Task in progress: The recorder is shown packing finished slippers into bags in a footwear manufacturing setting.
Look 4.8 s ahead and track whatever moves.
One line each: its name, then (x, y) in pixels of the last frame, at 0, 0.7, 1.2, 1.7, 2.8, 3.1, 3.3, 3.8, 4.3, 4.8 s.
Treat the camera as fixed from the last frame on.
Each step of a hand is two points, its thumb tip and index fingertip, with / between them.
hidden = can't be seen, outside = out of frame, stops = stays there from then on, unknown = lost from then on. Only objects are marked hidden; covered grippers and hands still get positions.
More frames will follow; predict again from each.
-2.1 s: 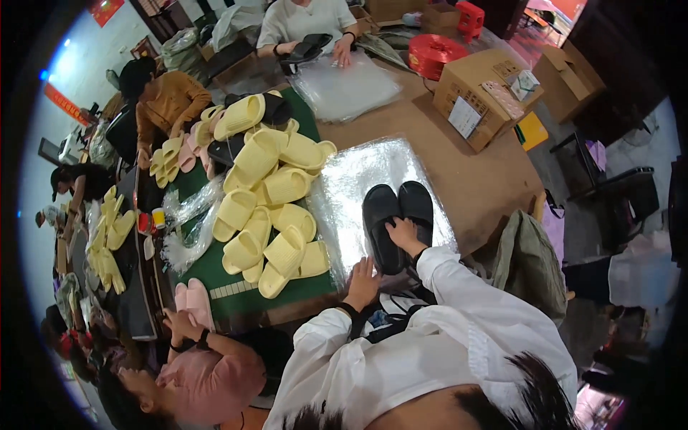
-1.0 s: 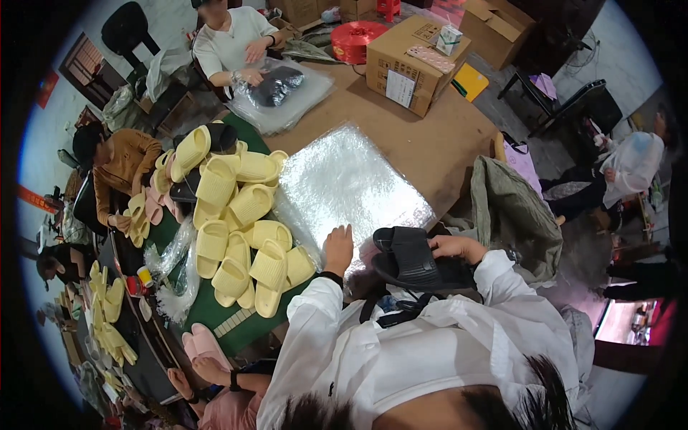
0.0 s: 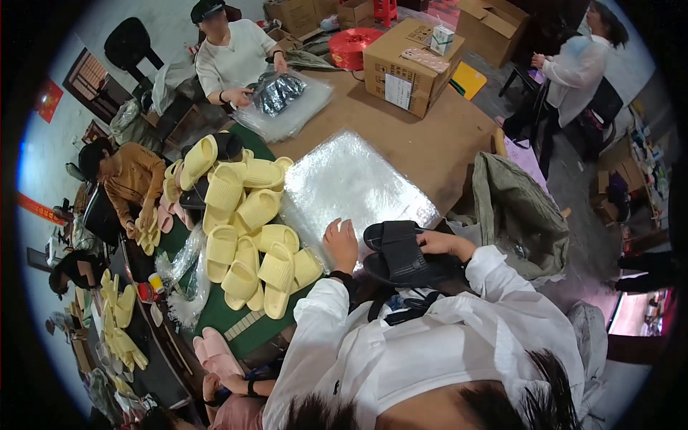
pair of black slippers: (406, 254) (401, 225) (380, 202) (377, 182) (392, 193) (390, 189) (411, 164) (442, 161) stops
clear plastic bag: (355, 199) (354, 199) (372, 196) (374, 190) (389, 215) (395, 211) (414, 182) (448, 168) stops
left hand: (350, 226)/(349, 222) (390, 240)/(398, 230) (382, 251)/(350, 220) (369, 249)/(364, 233) (380, 220)/(384, 200) (405, 231)/(407, 215) (392, 247)/(396, 236) (327, 266)/(327, 260) (242, 281)/(232, 294) (233, 265)/(226, 254)
right hand: (417, 254)/(412, 253) (405, 232)/(408, 227) (386, 208)/(390, 202) (377, 179)/(383, 172) (386, 233)/(380, 195) (414, 196)/(404, 181) (446, 170)/(436, 157) (462, 165)/(456, 163) (403, 230)/(397, 227) (403, 260)/(399, 256)

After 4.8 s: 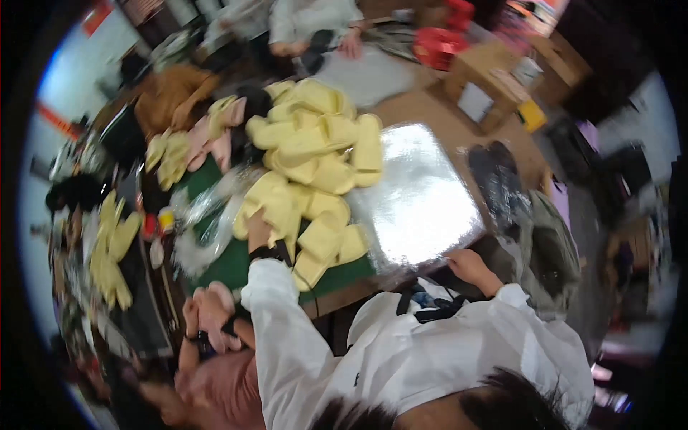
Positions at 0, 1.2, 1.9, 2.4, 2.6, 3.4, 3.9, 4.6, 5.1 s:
pair of yellow slippers: (271, 210) (424, 175) (421, 200) (440, 198) (438, 197) (430, 197) (485, 233) (480, 269) (471, 251)
left hand: (267, 219)/(263, 206) (401, 150)/(391, 135) unknown
right hand: (450, 261)/(447, 257) (456, 252)/(451, 244) (417, 204)/(427, 191) (462, 187)/(464, 180) (459, 185)/(463, 179) (418, 204)/(420, 199) (493, 244)/(489, 227) (489, 272)/(479, 266) (467, 262)/(464, 257)

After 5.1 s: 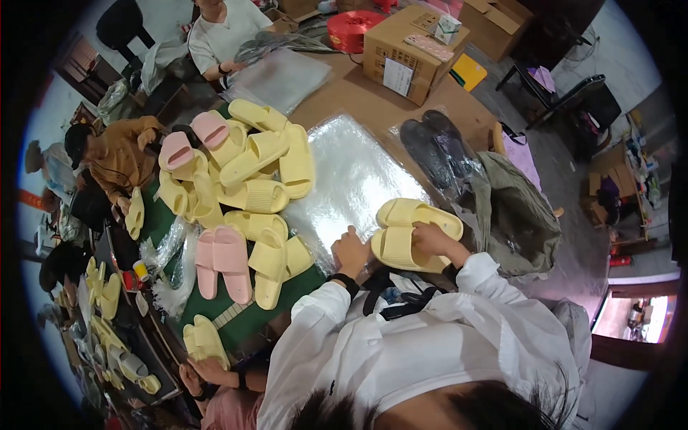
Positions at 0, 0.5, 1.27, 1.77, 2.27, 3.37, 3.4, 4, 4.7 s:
pair of yellow slippers: (415, 234) (416, 225) (408, 231) (392, 234) (390, 232) (361, 160) (360, 160) (353, 171) (393, 175)
clear plastic bag: (353, 188) (349, 189) (350, 191) (352, 190) (350, 191) (359, 167) (359, 167) (360, 204) (395, 205)
left hand: (369, 239)/(354, 232) (359, 225)/(358, 225) (369, 234)/(364, 215) (360, 237)/(355, 219) (366, 238)/(363, 216) (368, 228)/(370, 200) (366, 229)/(365, 199) (357, 229)/(338, 203) (390, 217)/(385, 194)
right hand: (418, 244)/(414, 239) (416, 238)/(416, 236) (408, 249)/(406, 246) (394, 252)/(394, 249) (390, 254)/(390, 247) (363, 195)/(366, 183) (362, 193)/(366, 181) (351, 197)/(350, 185) (398, 190)/(388, 176)

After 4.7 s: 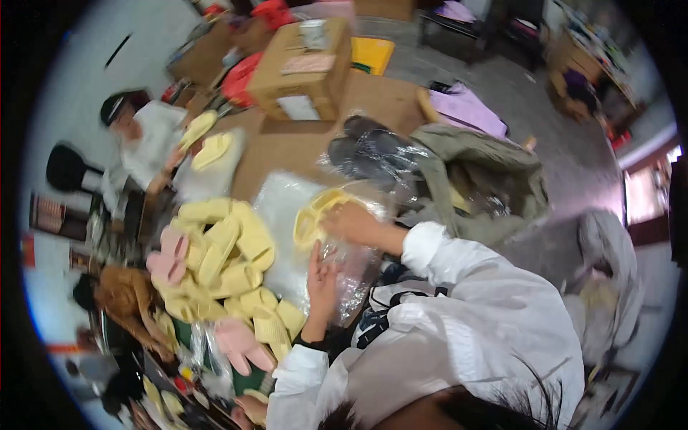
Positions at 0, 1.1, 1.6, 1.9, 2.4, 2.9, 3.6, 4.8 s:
pair of yellow slippers: (326, 218) (348, 149) stops
pair of pink slippers: (243, 345) (238, 341) (236, 341) (228, 340) (224, 310) (313, 244) (323, 237) (384, 278)
clear plastic bag: (339, 245) (359, 159) stops
left hand: (334, 263)/(322, 243) (250, 334)/(246, 348) (237, 333)/(239, 331) (226, 328)/(230, 329) (230, 293)/(225, 287) (322, 253)/(310, 247) (356, 295)/(349, 283) (330, 264)/(330, 262)
right hand: (338, 228)/(321, 221) (341, 219)/(330, 217) (357, 266)/(349, 265) (357, 269)/(350, 266) (336, 292)/(314, 267) (343, 228)/(332, 202) (322, 246)/(325, 240) (402, 268)/(394, 268)

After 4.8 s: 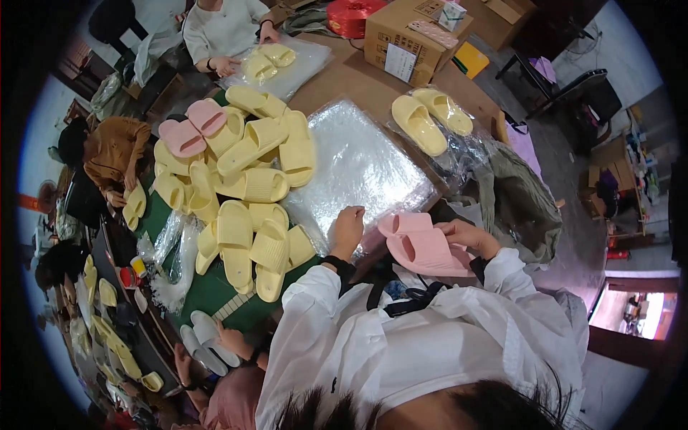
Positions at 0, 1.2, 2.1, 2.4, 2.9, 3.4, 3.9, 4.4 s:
pair of pink slippers: (424, 245) (403, 227) (424, 226) (403, 223) (414, 230) (414, 200) (383, 185) (386, 191)
clear plastic bag: (355, 177) (359, 175) (358, 174) (355, 172) (357, 171) (355, 175) (360, 172) (370, 175)
left hand: (361, 212)/(361, 211) (378, 213)/(367, 202) (348, 201)/(347, 199) (370, 207)/(362, 191) (372, 207)/(368, 202) (387, 206)/(389, 185) (397, 205)/(404, 178) (396, 219)/(419, 204)
right hand: (440, 244)/(431, 242) (416, 226)/(407, 222) (435, 224)/(427, 219) (414, 219)/(406, 215) (428, 227)/(419, 223) (411, 218)/(408, 212) (390, 196)/(391, 188) (394, 222)/(390, 205)

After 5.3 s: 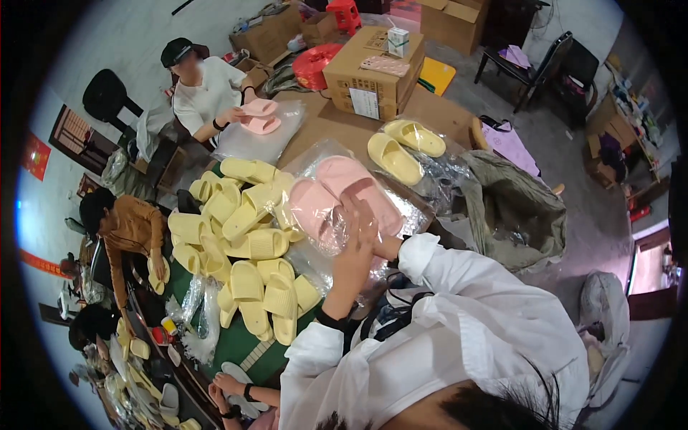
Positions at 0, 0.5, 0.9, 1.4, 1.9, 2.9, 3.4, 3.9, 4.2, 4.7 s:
pair of pink slippers: (342, 204) (351, 221) (360, 202) (383, 129) (375, 133) stops
clear plastic bag: (342, 210) (354, 233) (360, 220) (392, 130) (383, 130) stops
yellow slipper: (282, 307) (282, 307) (282, 307) (278, 310) (269, 286) (361, 209) (382, 216) (368, 213) (373, 210) (366, 214)
yellow slipper: (249, 297) (249, 297) (249, 297) (249, 297) (249, 297) (346, 204) stops
left hand: (367, 252)/(371, 226) (352, 224)/(349, 208) (401, 231)/(390, 205) (298, 305)/(272, 305) (266, 274)/(249, 279) (378, 283)/(373, 269) (367, 277)/(370, 265) (372, 281)/(370, 264) (344, 247)/(331, 240) (313, 218)/(312, 212)
right hand: (329, 222)/(330, 206) (360, 254)/(349, 236) (400, 158)/(390, 143) (411, 131)/(415, 123) (396, 199)/(397, 181) (366, 215)/(383, 204) (394, 208)/(399, 185) (357, 229)/(352, 209) (359, 222)/(360, 202) (379, 240)/(377, 232)

